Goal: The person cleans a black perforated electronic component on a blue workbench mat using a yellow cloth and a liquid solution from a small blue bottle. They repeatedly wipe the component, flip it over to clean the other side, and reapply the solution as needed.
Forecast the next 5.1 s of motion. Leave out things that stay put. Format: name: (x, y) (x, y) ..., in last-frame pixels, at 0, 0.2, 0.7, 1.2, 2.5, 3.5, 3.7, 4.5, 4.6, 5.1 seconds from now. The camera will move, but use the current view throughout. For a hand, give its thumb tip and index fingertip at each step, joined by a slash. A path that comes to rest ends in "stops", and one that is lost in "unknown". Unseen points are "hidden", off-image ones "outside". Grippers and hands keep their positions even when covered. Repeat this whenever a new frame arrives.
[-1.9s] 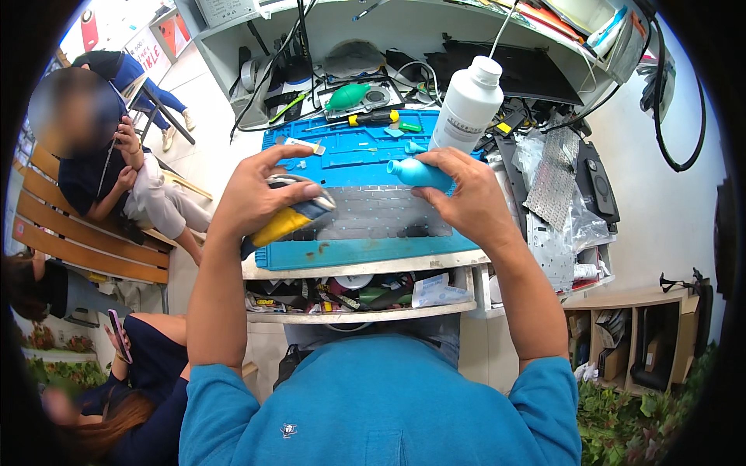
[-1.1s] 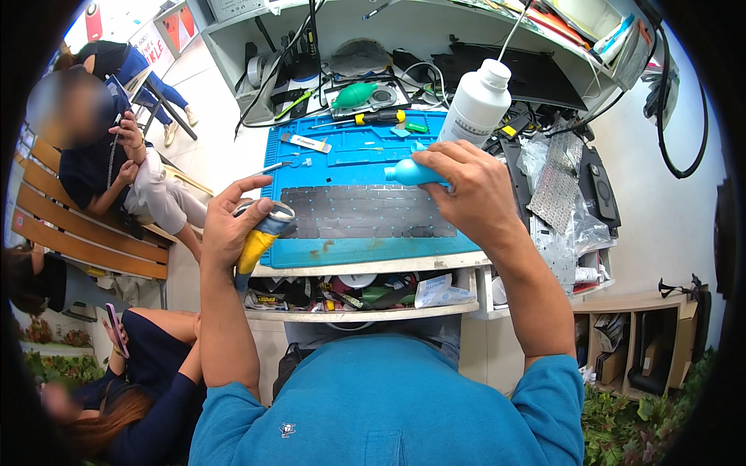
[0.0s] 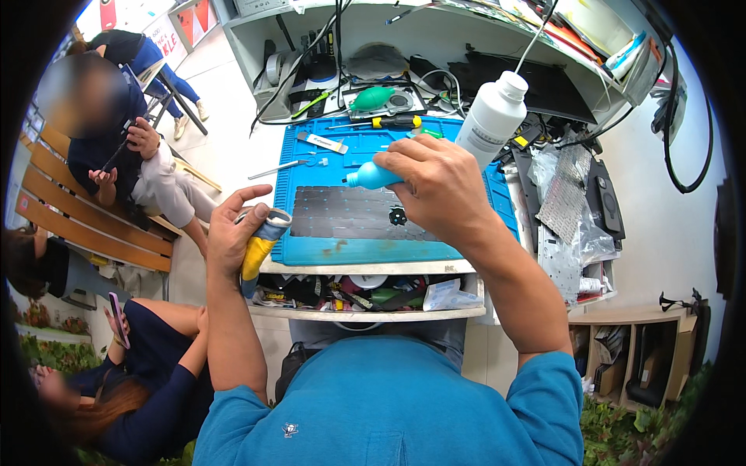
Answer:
small blue bottle: (375, 176) (365, 177) (310, 119) (270, 132) (265, 136) stops
yellow and grey cloth: (260, 248) (251, 251) (240, 260) (240, 256) (286, 192) (406, 202) (364, 184) (436, 192) (459, 194) (454, 186)
left hand: (264, 205)/(269, 188) (252, 207)/(259, 191) (213, 208)/(241, 205) (223, 223)/(236, 217) (300, 205)/(304, 190) (393, 218)/(395, 202) (384, 211)/(383, 195) (440, 221)/(446, 202) (447, 210)/(451, 193) (445, 207)/(449, 193)
right hand: (397, 178)/(386, 168) (384, 178)/(373, 168) (302, 145)/(315, 118) (268, 147)/(277, 118) (404, 293)/(427, 242) (426, 284)/(440, 255) (434, 281)/(444, 258) (470, 282)/(477, 263) (469, 282)/(475, 263) (465, 281)/(469, 264)

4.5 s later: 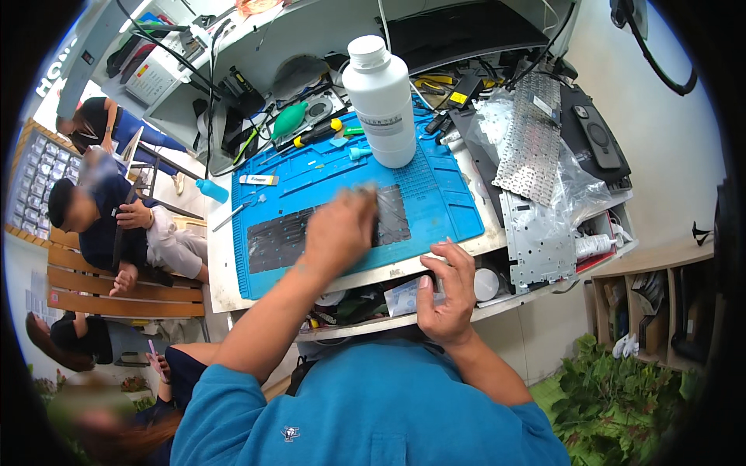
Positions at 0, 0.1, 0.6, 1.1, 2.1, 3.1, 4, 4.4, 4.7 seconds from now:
yellow and grey cloth: (365, 193) (391, 187) (384, 180) (355, 178) (316, 228) (262, 219) (256, 246) stops
clear plastic bag: (575, 190) (575, 190) (575, 190) (575, 190) (575, 190) (576, 189) (593, 120) (583, 102) (608, 73)
silver perforated keyboard sheet: (530, 140) (530, 140) (530, 140) (530, 140) (530, 140) (530, 140) (530, 140) (527, 90) (518, 88)
left hand: (388, 219)/(389, 197) (393, 205)/(393, 185) (390, 202)/(393, 185) (389, 206)/(391, 193) (328, 247)/(330, 228) (271, 229)/(272, 215) (455, 253)/(458, 201) (490, 124)/(495, 102) (472, 109)/(481, 87)
right hand: (428, 280)/(426, 259) (427, 280)/(425, 259) (424, 279)/(421, 261) (398, 277)/(417, 231) (382, 288)/(405, 238) (579, 195)/(598, 201) (613, 57)/(610, 65) (622, 47)/(611, 43) unknown

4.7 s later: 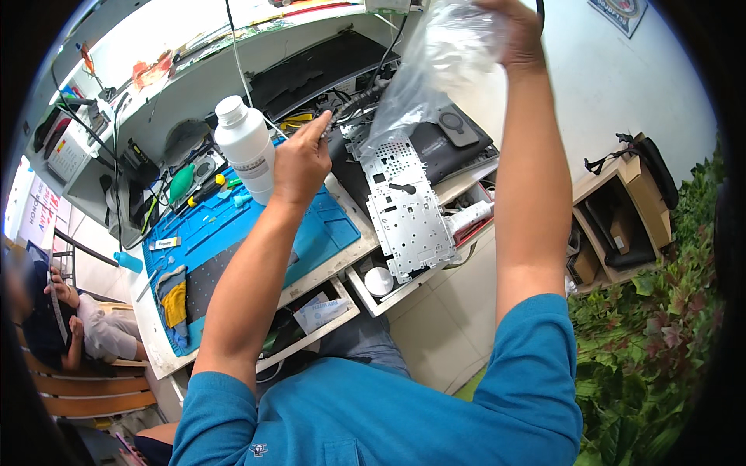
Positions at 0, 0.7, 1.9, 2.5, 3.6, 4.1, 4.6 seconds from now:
yellow and grey cloth: (175, 304) (175, 304) (175, 304) (175, 304) (188, 283) (172, 285) (204, 267)
clear plastic bag: (437, 64) (278, 134) (86, 379) (51, 276) stops
silver perforated keyboard sheet: (359, 106) hidden (357, 149) stops
left hand: (323, 137)/(328, 116) (330, 287)/(244, 191) (94, 381)/(93, 375) (103, 375)/(96, 370) (200, 292)/(198, 277) (190, 292)/(188, 278) (207, 286)/(204, 267)

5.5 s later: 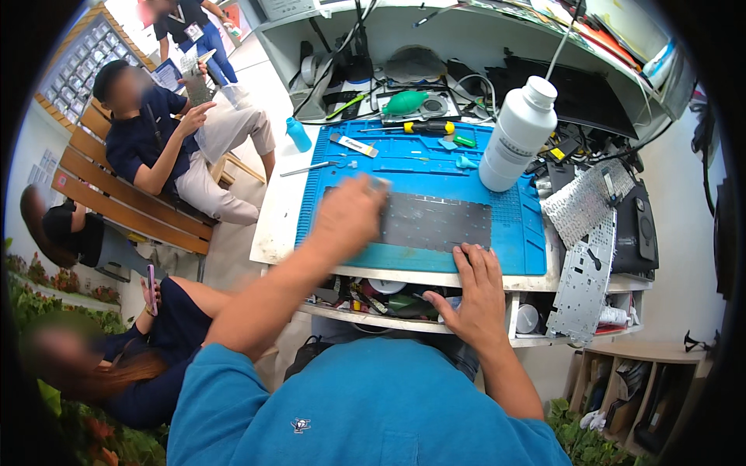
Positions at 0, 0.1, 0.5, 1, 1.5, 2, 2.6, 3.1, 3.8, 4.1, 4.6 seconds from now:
yellow and grey cloth: (375, 186) (395, 210) (427, 239) (327, 213) (369, 219) (350, 187) (431, 204) (445, 209) (486, 210) (484, 204) (375, 198)
left hand: (373, 207)/(383, 192) (382, 223)/(392, 207) (409, 255)/(426, 237) (331, 238)/(343, 217) (356, 226)/(368, 206) (358, 213)/(371, 193) (416, 220)/(435, 214) (439, 227)/(448, 210) (478, 235)/(492, 224) (474, 227)/(488, 216) (382, 215)/(388, 199)
right hand: (430, 295)/(459, 250) (430, 296)/(460, 250) (437, 292)/(465, 256) (439, 291)/(464, 255) (441, 289)/(465, 257) (444, 288)/(467, 263) (435, 292)/(460, 260) (482, 275)/(490, 268) (492, 260)/(498, 246) (475, 274)/(485, 254) (466, 257)/(476, 236)

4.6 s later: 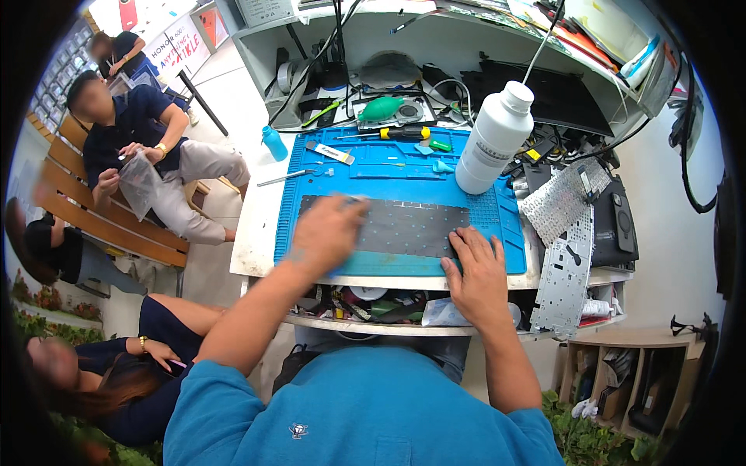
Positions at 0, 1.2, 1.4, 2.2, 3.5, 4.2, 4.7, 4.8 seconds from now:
yellow and grey cloth: (353, 205) (304, 192) (289, 201) (307, 211) (376, 210) (330, 201) (361, 219) (321, 204)
left hand: (360, 222)/(366, 205) (314, 214)/(319, 200) (308, 224)/(312, 210) (314, 231)/(321, 217) (359, 218)/(366, 205) (335, 217)/(341, 201) (347, 230)/(357, 211) (324, 226)/(329, 207)
right hand: (446, 260)/(455, 238) (451, 266)/(463, 246) (450, 264)/(463, 242) (441, 246)/(464, 206) (391, 288)/(417, 231) (404, 299)/(428, 243) stops

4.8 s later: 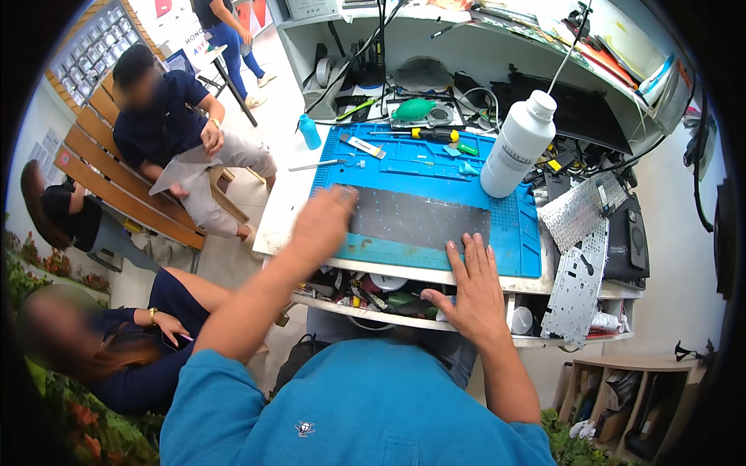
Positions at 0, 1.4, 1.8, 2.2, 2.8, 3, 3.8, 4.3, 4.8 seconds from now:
yellow and grey cloth: (350, 195) (351, 228) (341, 200) (348, 178) (399, 200) (390, 190) (365, 202) (381, 196) (397, 207)
black perforated sheet: (407, 219) (407, 219) (407, 219) (397, 217) (391, 218) stops
left hand: (350, 215)/(357, 198) (340, 241)/(354, 223) (343, 220)/(356, 202) (354, 202)/(368, 187) (384, 206)/(399, 193) (376, 199)/(392, 187) (353, 165)/(359, 162) (376, 183)/(370, 167) (378, 220)/(390, 190)
right hand: (424, 293)/(453, 243) (427, 297)/(456, 245) (407, 302)/(439, 250) (386, 283)/(420, 236) (419, 257)/(448, 216) (422, 250)/(455, 212) (395, 181)/(396, 178) (385, 177)/(384, 169) (396, 178)/(396, 167)

